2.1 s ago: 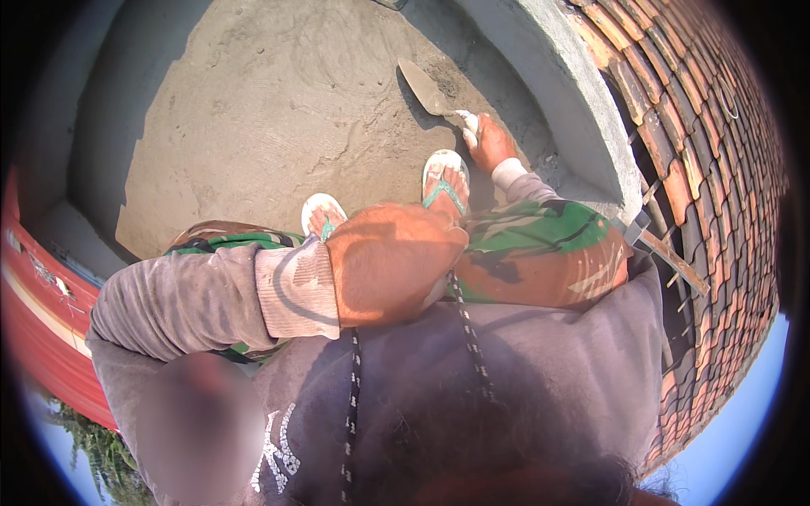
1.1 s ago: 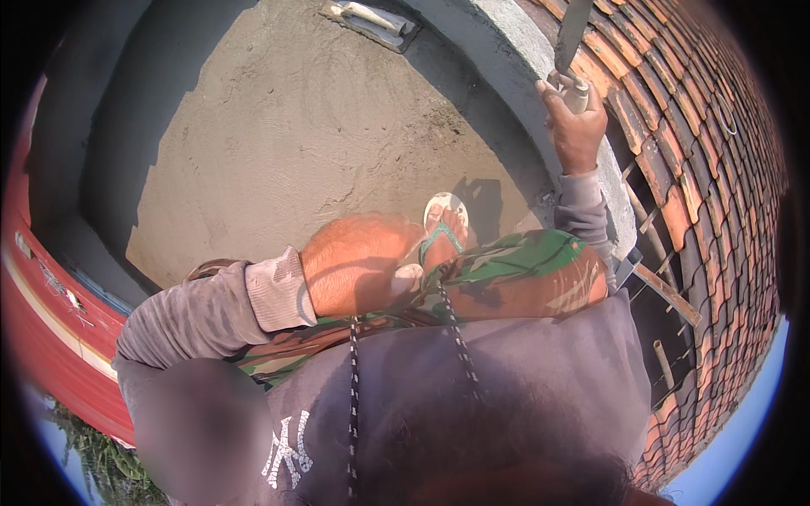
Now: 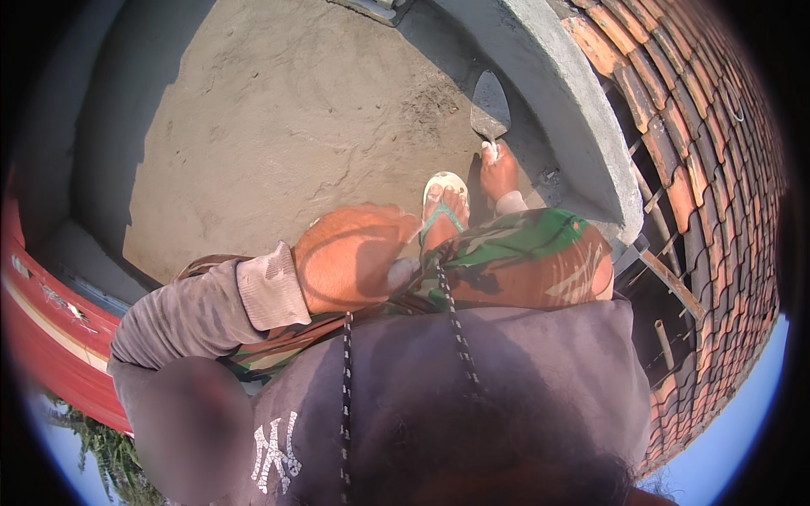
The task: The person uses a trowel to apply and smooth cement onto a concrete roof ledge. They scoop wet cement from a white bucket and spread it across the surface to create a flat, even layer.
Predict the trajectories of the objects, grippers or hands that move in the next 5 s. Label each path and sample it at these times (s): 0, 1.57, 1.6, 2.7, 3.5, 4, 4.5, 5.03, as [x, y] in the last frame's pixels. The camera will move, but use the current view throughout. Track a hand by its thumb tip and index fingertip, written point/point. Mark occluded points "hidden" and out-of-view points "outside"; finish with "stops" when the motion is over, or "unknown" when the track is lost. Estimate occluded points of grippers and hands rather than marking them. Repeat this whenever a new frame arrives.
pointed metal trowel: [490, 113] [474, 70] [460, 67] [473, 130] [474, 102] [432, 127] [442, 138] [422, 144]
left hand: [404, 266]/[409, 235] [400, 275]/[406, 239] [400, 278]/[405, 242] [396, 276]/[399, 247] [390, 283]/[390, 259] [387, 287]/[387, 264] [394, 284]/[392, 264] [404, 284]/[403, 263]
right hand: [480, 148]/[483, 154] [487, 103]/[495, 106] [485, 95]/[492, 98] [481, 162]/[480, 179] [478, 137]/[485, 149] [452, 159]/[465, 162] [454, 175]/[465, 176] [440, 170]/[454, 171]

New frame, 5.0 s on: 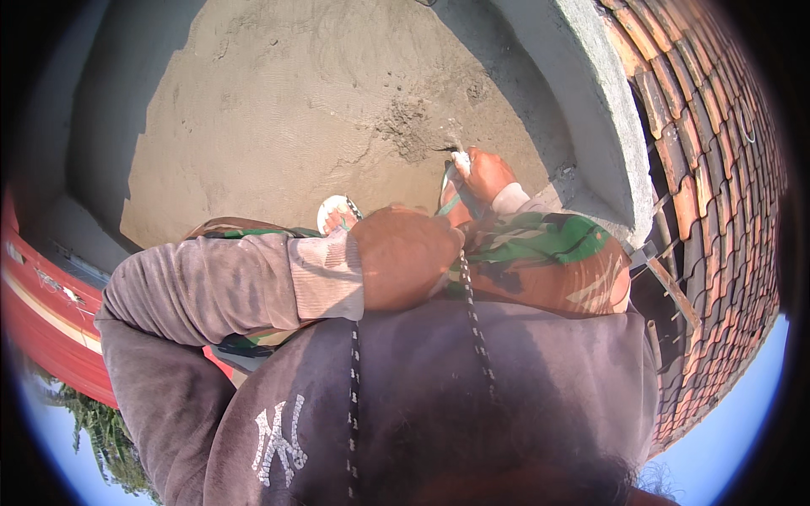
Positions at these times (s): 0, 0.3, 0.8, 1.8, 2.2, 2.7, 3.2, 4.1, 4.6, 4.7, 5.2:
pointed metal trowel: [445, 126] [454, 120] [473, 94] [447, 103] [433, 128] [487, 115] [487, 127] [449, 158] [428, 145] [401, 145] [441, 134]
left hand: [433, 275]/[432, 253] [426, 275]/[426, 254] [426, 270]/[435, 241] [425, 259]/[427, 238] [444, 282]/[445, 267] [508, 286]/[495, 251] [404, 354]/[401, 331] [515, 298]/[513, 338] [509, 300]/[506, 339] [508, 299]/[506, 338] [505, 294]/[509, 326]
right hand: [462, 154]/[475, 156] [470, 155]/[481, 157] [482, 131]/[490, 136] [467, 139]/[478, 140] [448, 161]/[462, 156] [539, 140]/[544, 120] [524, 105]/[514, 87] [450, 132]/[437, 121] [426, 118]/[415, 105] [405, 119]/[393, 103] [437, 109]/[420, 95]

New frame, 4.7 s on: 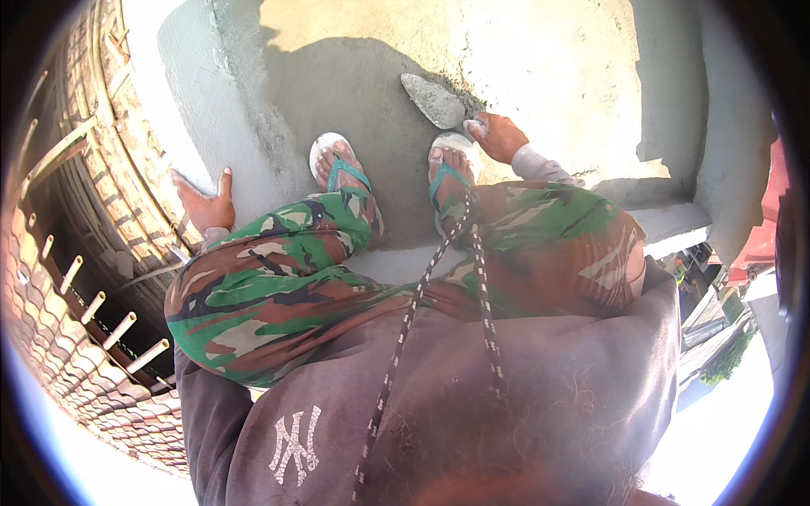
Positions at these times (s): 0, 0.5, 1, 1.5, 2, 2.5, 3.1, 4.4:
pointed metal trowel: [439, 105] [427, 140] [444, 132] [456, 71] [487, 119] [486, 9] [489, 54] outside
left hand: [227, 171]/[173, 171] [229, 165]/[183, 171] [231, 162]/[177, 164] [229, 165]/[175, 169] [231, 161]/[178, 163] [229, 165]/[176, 166] [229, 165]/[175, 167] [242, 148]/[187, 147]
right hand: [469, 126]/[477, 121] [458, 152]/[467, 142] [473, 129]/[484, 126] [482, 95]/[498, 96] [514, 134]/[525, 133] [507, 26]/[523, 31] [514, 71]/[528, 71] outside

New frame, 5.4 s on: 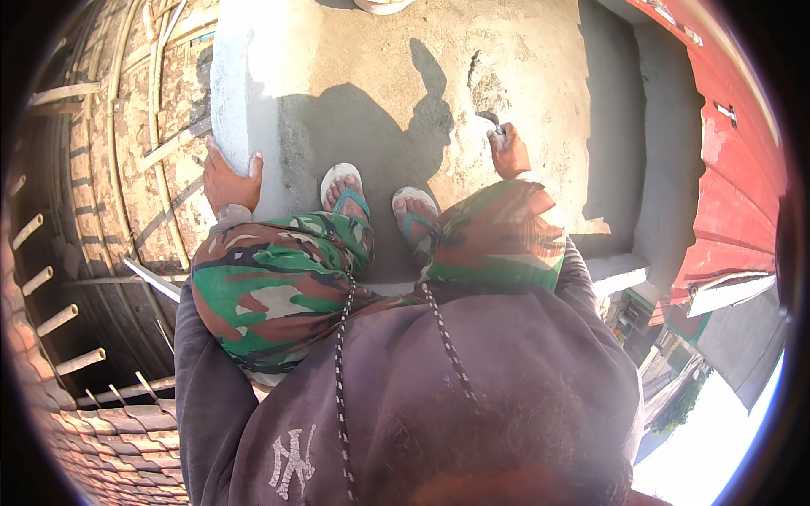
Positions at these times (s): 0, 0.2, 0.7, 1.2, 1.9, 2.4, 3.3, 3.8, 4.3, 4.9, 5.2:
pointed metal trowel: [489, 92] [504, 132] [477, 149] [490, 123] [476, 122] [457, 126] [540, 231] [590, 333] [571, 195] [471, 155] [470, 73]
left hand: [256, 154]/[208, 139] [256, 153]/[209, 137] [254, 155]/[208, 139] [255, 157]/[209, 140] [255, 154]/[210, 137] [256, 156]/[209, 141] [262, 119]/[222, 91] [301, 110]/[261, 78] [236, 133]/[189, 119] [254, 161]/[207, 145] [250, 167]/[207, 148]
right hand: [490, 132]/[500, 133] [506, 166]/[515, 165] [497, 168]/[505, 171] [511, 142]/[519, 145] [498, 142]/[507, 143] [474, 145]/[484, 148] [519, 257]/[516, 256] [597, 335]/[592, 328] [555, 228]/[548, 229] [498, 162]/[502, 159] [496, 82]/[502, 83]

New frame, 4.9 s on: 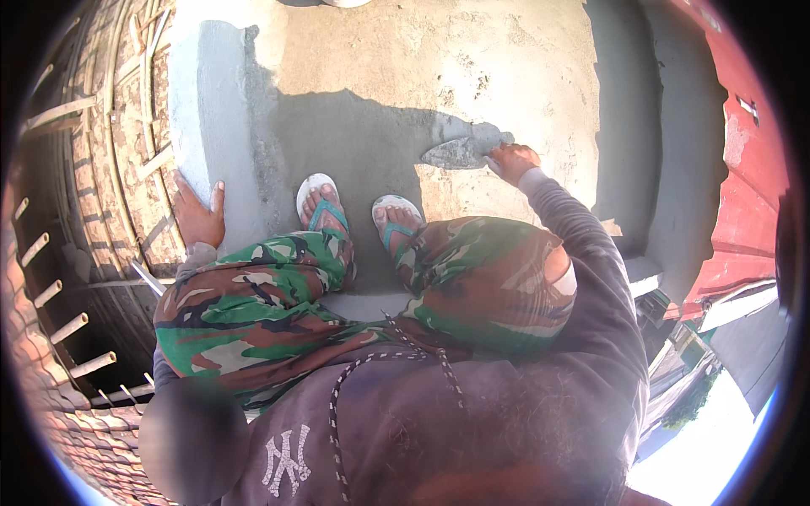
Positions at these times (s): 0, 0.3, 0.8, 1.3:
pointed metal trowel: [461, 154] [456, 62] [447, 164] [490, 79]
right hand: [490, 162]/[496, 157] [485, 71]/[494, 71] [464, 184]/[473, 189] [500, 99]/[509, 111]

